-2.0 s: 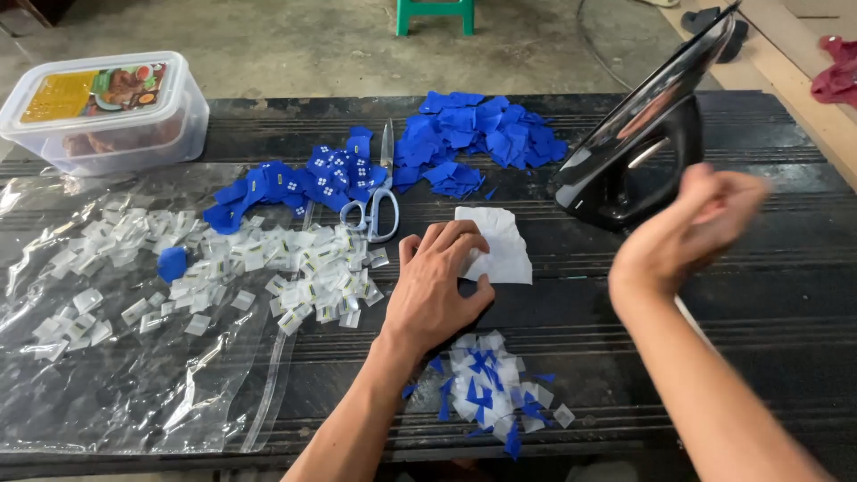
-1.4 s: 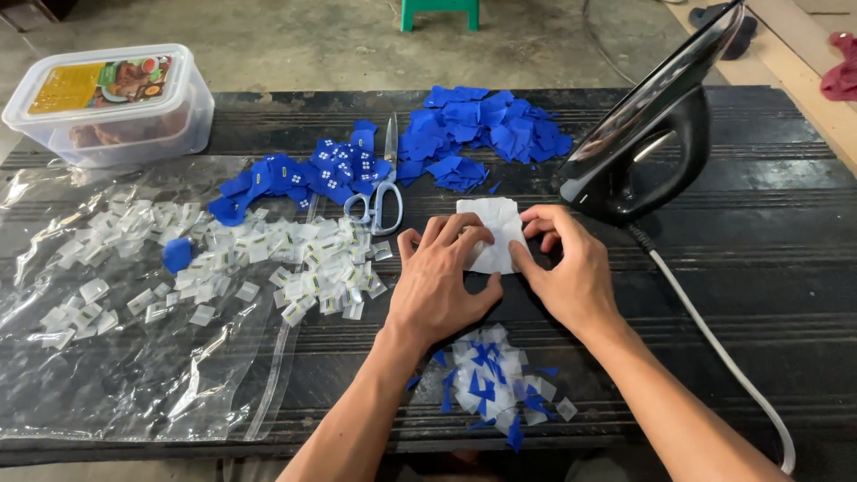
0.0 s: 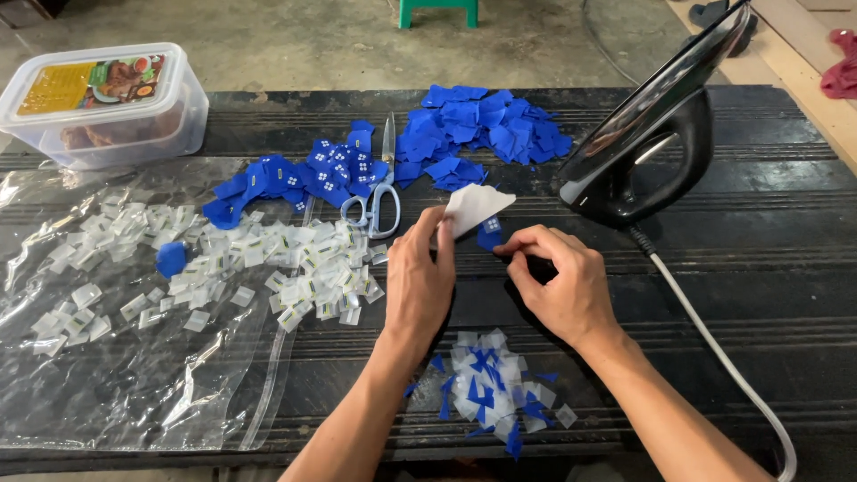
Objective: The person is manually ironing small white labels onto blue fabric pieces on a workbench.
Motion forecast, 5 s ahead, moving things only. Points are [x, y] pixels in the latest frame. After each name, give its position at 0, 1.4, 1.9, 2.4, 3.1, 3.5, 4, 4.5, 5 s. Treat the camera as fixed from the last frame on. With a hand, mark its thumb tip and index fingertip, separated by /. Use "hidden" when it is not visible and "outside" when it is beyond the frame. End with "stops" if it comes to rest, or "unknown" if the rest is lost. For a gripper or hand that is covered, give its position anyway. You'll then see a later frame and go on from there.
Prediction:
white paper sheet: [473, 210] [421, 208] stops
small blue fabric piece: [490, 234] [492, 237] [490, 233] [484, 239] [477, 239] [475, 240] stops
clear label backing film: [491, 225] [492, 229] [490, 229] [485, 236] [478, 235] [477, 235] [479, 236] [479, 236] [493, 229]
left hand: [448, 229]/[454, 217] [472, 262]/[484, 234] [471, 261]/[482, 246] [482, 249]/[472, 217] [475, 248]/[464, 214] [475, 245]/[465, 212] [471, 248]/[470, 208] stops
right hand: [515, 253]/[506, 254] [509, 243]/[505, 228] [489, 243]/[490, 223] [485, 247]/[485, 230] [480, 243]/[481, 231] [483, 242]/[483, 236] [481, 243]/[481, 233] [484, 240]/[480, 235] [499, 227]/[497, 226]

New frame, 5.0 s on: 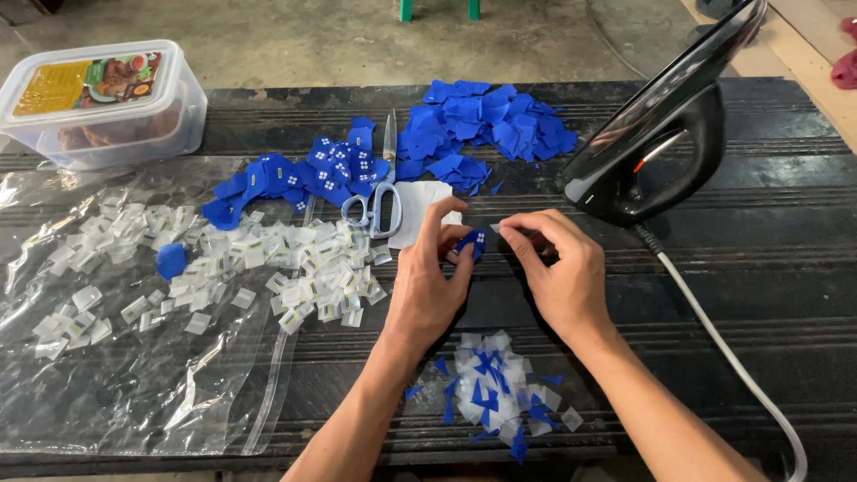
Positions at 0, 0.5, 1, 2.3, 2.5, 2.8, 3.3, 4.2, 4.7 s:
small blue fabric piece: [473, 244] [462, 233] [465, 235] [466, 234] [464, 233] [454, 224] [330, 167] [326, 182] [326, 182]
clear label backing film: [497, 229] [497, 344] [516, 368] hidden hidden hidden hidden hidden hidden
left hand: [470, 250]/[467, 207] [457, 239]/[449, 204] [456, 238]/[448, 205] [455, 237]/[444, 202] [455, 237]/[443, 202] [438, 230]/[421, 200] [336, 167]/[336, 161] [465, 233]/[462, 224] [451, 226]/[451, 221]
right hand: [503, 228]/[501, 226] [498, 341]/[496, 329] [509, 373]/[507, 350] [494, 336]/[502, 340] [496, 314]/[492, 313] [517, 253]/[505, 268] [506, 270]/[501, 278] [486, 212]/[479, 202] [466, 205]/[464, 177]

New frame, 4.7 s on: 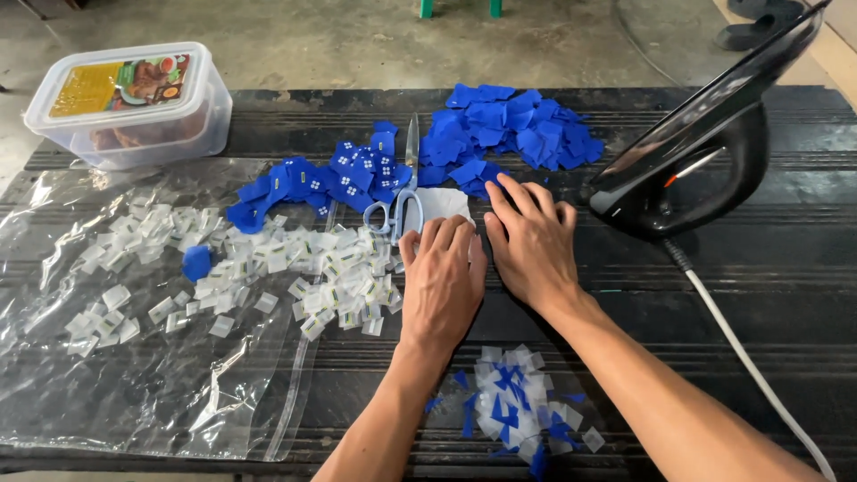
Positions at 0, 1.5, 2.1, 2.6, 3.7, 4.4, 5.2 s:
small blue fabric piece: hidden hidden [500, 190] [498, 188] [520, 236] [503, 242] [515, 248]
left hand: [475, 239]/[474, 234] [476, 241]/[476, 232] [475, 242]/[476, 234] [475, 242]/[475, 235] [522, 253]/[505, 216] [499, 247]/[498, 228] [503, 256]/[501, 245]
right hand: [489, 216]/[487, 187] [509, 213]/[496, 186] [505, 217]/[489, 188] [502, 214]/[502, 174] [518, 254]/[535, 259] [509, 252]/[520, 219] [524, 250]/[527, 241]

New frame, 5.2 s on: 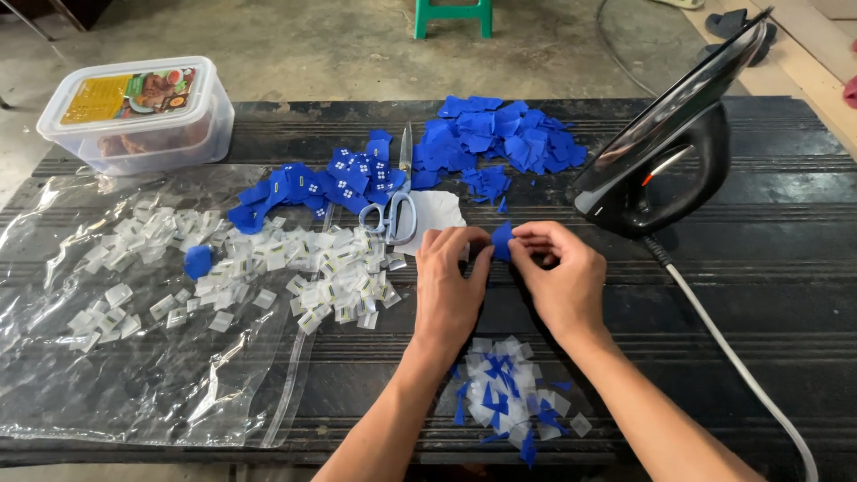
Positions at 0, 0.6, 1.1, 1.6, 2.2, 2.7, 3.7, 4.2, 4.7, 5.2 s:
left hand: [491, 250]/[489, 239] [488, 257]/[490, 248] [491, 256]/[488, 244] [489, 251]/[490, 243] [327, 238]/[327, 236] [306, 259]/[280, 231] [285, 249]/[275, 240] [284, 252]/[270, 237] [288, 254]/[282, 243] [323, 243]/[322, 236]

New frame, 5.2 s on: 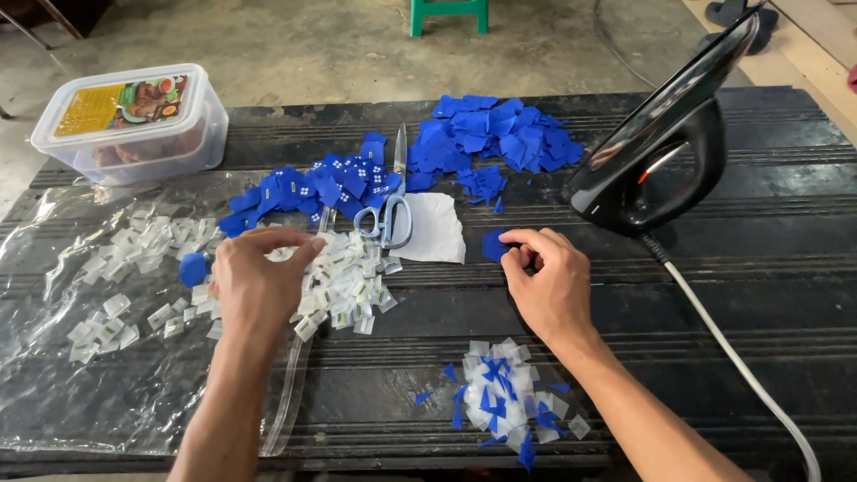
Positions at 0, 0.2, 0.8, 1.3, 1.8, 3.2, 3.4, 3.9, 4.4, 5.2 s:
small white transfer label: [323, 240] [331, 239] [349, 236] [499, 243] [501, 239] [513, 234] [504, 237] [495, 238] stops
left hand: [316, 249]/[315, 243] [323, 251]/[321, 243] [347, 247]/[351, 239] [491, 247]/[496, 233] [492, 243]/[492, 235] [486, 249]/[494, 238] [486, 256]/[488, 253] stops
right hand: [513, 254]/[500, 245] [513, 255]/[501, 246] [513, 254]/[500, 245] [503, 252]/[498, 236] [505, 249]/[503, 234] [509, 248]/[515, 227] [501, 243]/[506, 218] [498, 248]/[498, 218] stops

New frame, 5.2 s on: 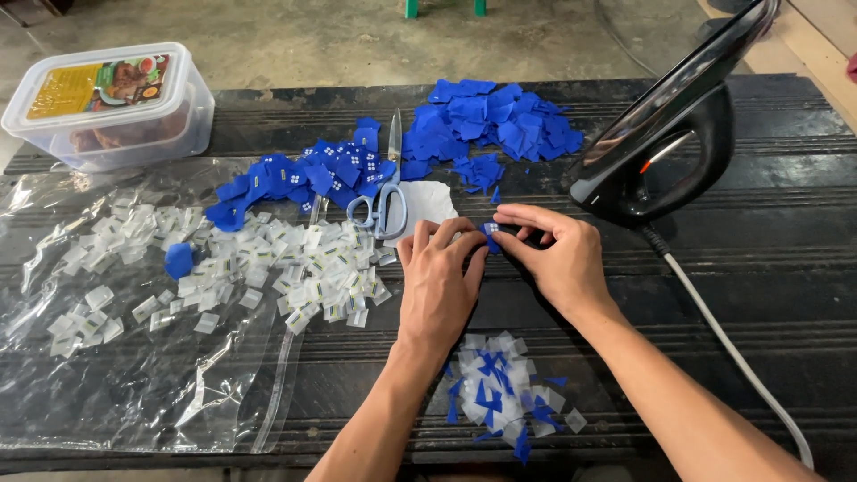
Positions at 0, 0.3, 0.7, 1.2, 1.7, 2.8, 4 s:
white paper sheet: [422, 209] [422, 209] [422, 209] [423, 211] [427, 213] [491, 235] [496, 238]
left hand: [484, 250]/[485, 245] [485, 249]/[485, 245] [480, 252]/[483, 231] [448, 256]/[443, 224] [445, 238]/[441, 223] [499, 257]/[479, 222] [491, 251]/[476, 229]
right hand: [490, 239]/[493, 209] [494, 235]/[497, 209] [520, 228]/[507, 209] [523, 229]/[509, 212] [524, 229]/[509, 214] [518, 233]/[522, 234] [591, 207]/[602, 211]

